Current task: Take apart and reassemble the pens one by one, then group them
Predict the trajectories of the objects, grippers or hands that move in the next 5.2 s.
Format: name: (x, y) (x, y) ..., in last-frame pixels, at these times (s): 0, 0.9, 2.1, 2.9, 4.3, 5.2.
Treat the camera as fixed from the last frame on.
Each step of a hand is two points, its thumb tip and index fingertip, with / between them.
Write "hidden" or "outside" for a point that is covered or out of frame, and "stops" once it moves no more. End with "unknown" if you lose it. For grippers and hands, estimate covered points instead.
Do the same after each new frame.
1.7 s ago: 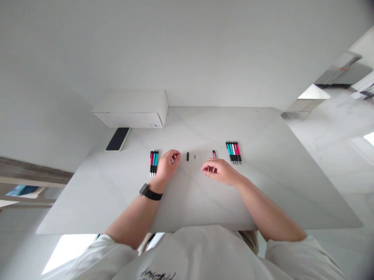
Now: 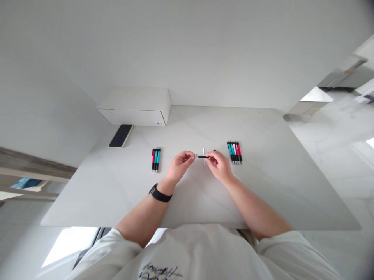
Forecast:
black pen grip section: (202, 156) (201, 159) (201, 158) (202, 159) (187, 148) (191, 152)
small metal spring: (196, 155) (196, 155) (196, 155) (196, 155) (196, 155) (198, 147)
left hand: (195, 158)/(194, 156) (197, 160)/(196, 159) (196, 160)/(196, 159) (197, 160)/(196, 160) (186, 151)/(190, 152) (192, 155)/(192, 155)
right hand: (208, 159)/(205, 157) (207, 161)/(204, 159) (206, 162)/(205, 159) (205, 162)/(205, 159) (202, 156)/(200, 155) (200, 148)/(201, 148)

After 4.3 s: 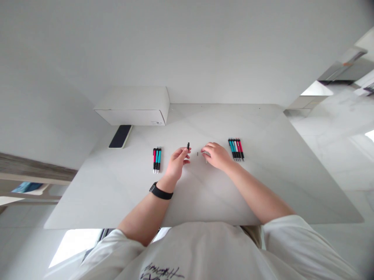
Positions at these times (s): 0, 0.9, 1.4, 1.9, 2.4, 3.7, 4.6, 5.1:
black pen grip section: (188, 147) (193, 150) (195, 152) (193, 150) (191, 148) (192, 149) (196, 151) (195, 150)
small metal spring: (198, 153) (199, 146) (200, 148) hidden hidden hidden hidden hidden
white ink refill: (205, 158) (205, 158) (205, 158) (205, 158) (197, 163) (215, 135) (206, 142) (202, 145)
left hand: (188, 150)/(191, 150) (193, 153)/(194, 153) (195, 155)/(194, 154) (193, 153)/(193, 153) (191, 152)/(191, 152) (192, 153)/(192, 152) stops
right hand: (204, 154)/(202, 153) (202, 146)/(203, 146) (202, 149)/(201, 148) (207, 147)/(204, 145) (203, 164)/(198, 160) (213, 137)/(213, 137) (203, 146)/(202, 145) (204, 145)/(203, 142)

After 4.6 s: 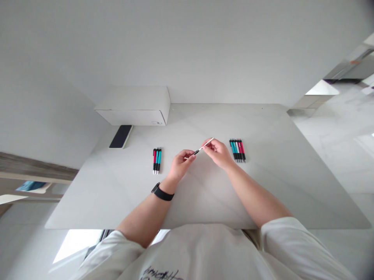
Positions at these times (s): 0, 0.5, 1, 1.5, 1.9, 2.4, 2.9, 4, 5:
black pen grip section: (196, 152) (195, 152) (195, 153) (195, 161) (196, 163) stops
white ink refill: (206, 145) (202, 147) (204, 149) (204, 161) (204, 165) stops
small white clicker piece: (213, 158) (213, 158) (213, 158) (213, 158) (213, 158) (213, 157) (212, 156) (205, 147) hidden
red pen barrel: (218, 155) (218, 155) (218, 155) (218, 155) (212, 147) (202, 157) (190, 146) (199, 153) (207, 145)
right hand: (204, 147)/(203, 147) (205, 146)/(203, 144) (211, 141)/(209, 142) (217, 156)/(219, 151) (216, 149)/(212, 148) (201, 158)/(197, 155) (213, 158)/(212, 155) (205, 148)/(206, 147) (209, 146)/(208, 143)

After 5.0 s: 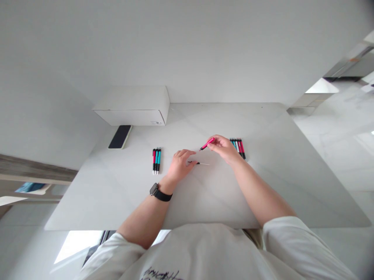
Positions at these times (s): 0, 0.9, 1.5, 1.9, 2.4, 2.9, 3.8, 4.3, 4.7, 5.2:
silver pen tip: hidden (180, 152) (181, 154) hidden hidden hidden hidden (188, 152) stops
black pen grip section: (196, 163) (186, 150) (187, 152) (191, 155) (193, 154) stops
white ink refill: (204, 164) (196, 147) (197, 150) hidden hidden hidden hidden hidden hidden hidden
red pen barrel: (207, 145) (209, 144) (206, 148) (202, 154) stops
left hand: (196, 162)/(197, 155) (186, 152)/(187, 150) (187, 154)/(188, 152) (191, 157)/(192, 155) (191, 156)/(192, 156) (191, 156)/(193, 156) (189, 154)/(190, 155) stops
right hand: (209, 145)/(208, 143) (209, 146)/(207, 144) (208, 150)/(204, 148) (204, 155)/(200, 154) (204, 154)/(200, 154) (202, 156)/(198, 155) (203, 153)/(200, 152) stops

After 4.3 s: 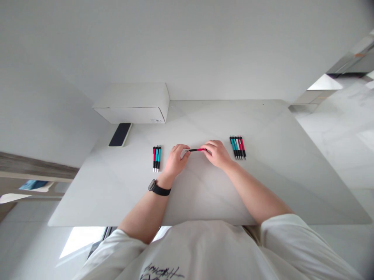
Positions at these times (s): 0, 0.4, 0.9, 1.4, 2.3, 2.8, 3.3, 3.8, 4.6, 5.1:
silver pen tip: (188, 150) (188, 150) (189, 151) (187, 152) (197, 158) (213, 154) (213, 154) (214, 155) (257, 146) (254, 158)
black pen grip section: (193, 150) (193, 150) (194, 151) (192, 151) (199, 155) (214, 149) (215, 150) (215, 150) (258, 140) (253, 154)
red pen barrel: (202, 149) (202, 149) (202, 150) (201, 151) (206, 145) (218, 140) (219, 140) (218, 140) (263, 129) (251, 145)
left hand: (189, 152)/(190, 149) (189, 152)/(190, 149) (189, 151)/(190, 151) (189, 153)/(191, 150) (197, 158)/(196, 156) stops
right hand: (204, 151)/(200, 149) (203, 151)/(200, 150) (203, 151)/(200, 150) (202, 152)/(200, 151) (210, 141)/(209, 140) (220, 135)/(221, 132) (220, 135)/(222, 132) (220, 135)/(221, 132) (264, 121)/(266, 119) (245, 140)/(248, 138)

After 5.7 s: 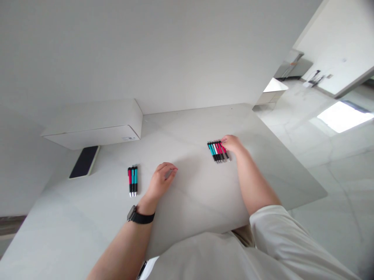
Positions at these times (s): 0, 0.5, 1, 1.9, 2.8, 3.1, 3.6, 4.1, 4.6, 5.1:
teal pen with black grip: (133, 180) (133, 180) (133, 180) (134, 179) (167, 170) (176, 172) (179, 164) stops
left hand: (175, 171)/(177, 170) (175, 171)/(177, 170) (175, 170)/(177, 170) (131, 174)/(131, 168) (166, 172)/(166, 172) (177, 174)/(177, 168) (171, 170)/(171, 166) (169, 168)/(170, 167) stops
right hand: (221, 146)/(221, 143) (221, 146)/(221, 143) (210, 141)/(207, 139) (188, 166)/(185, 168) (184, 173)/(180, 166) (184, 167)/(184, 167) (189, 160)/(190, 160) (189, 159)/(190, 159) stops

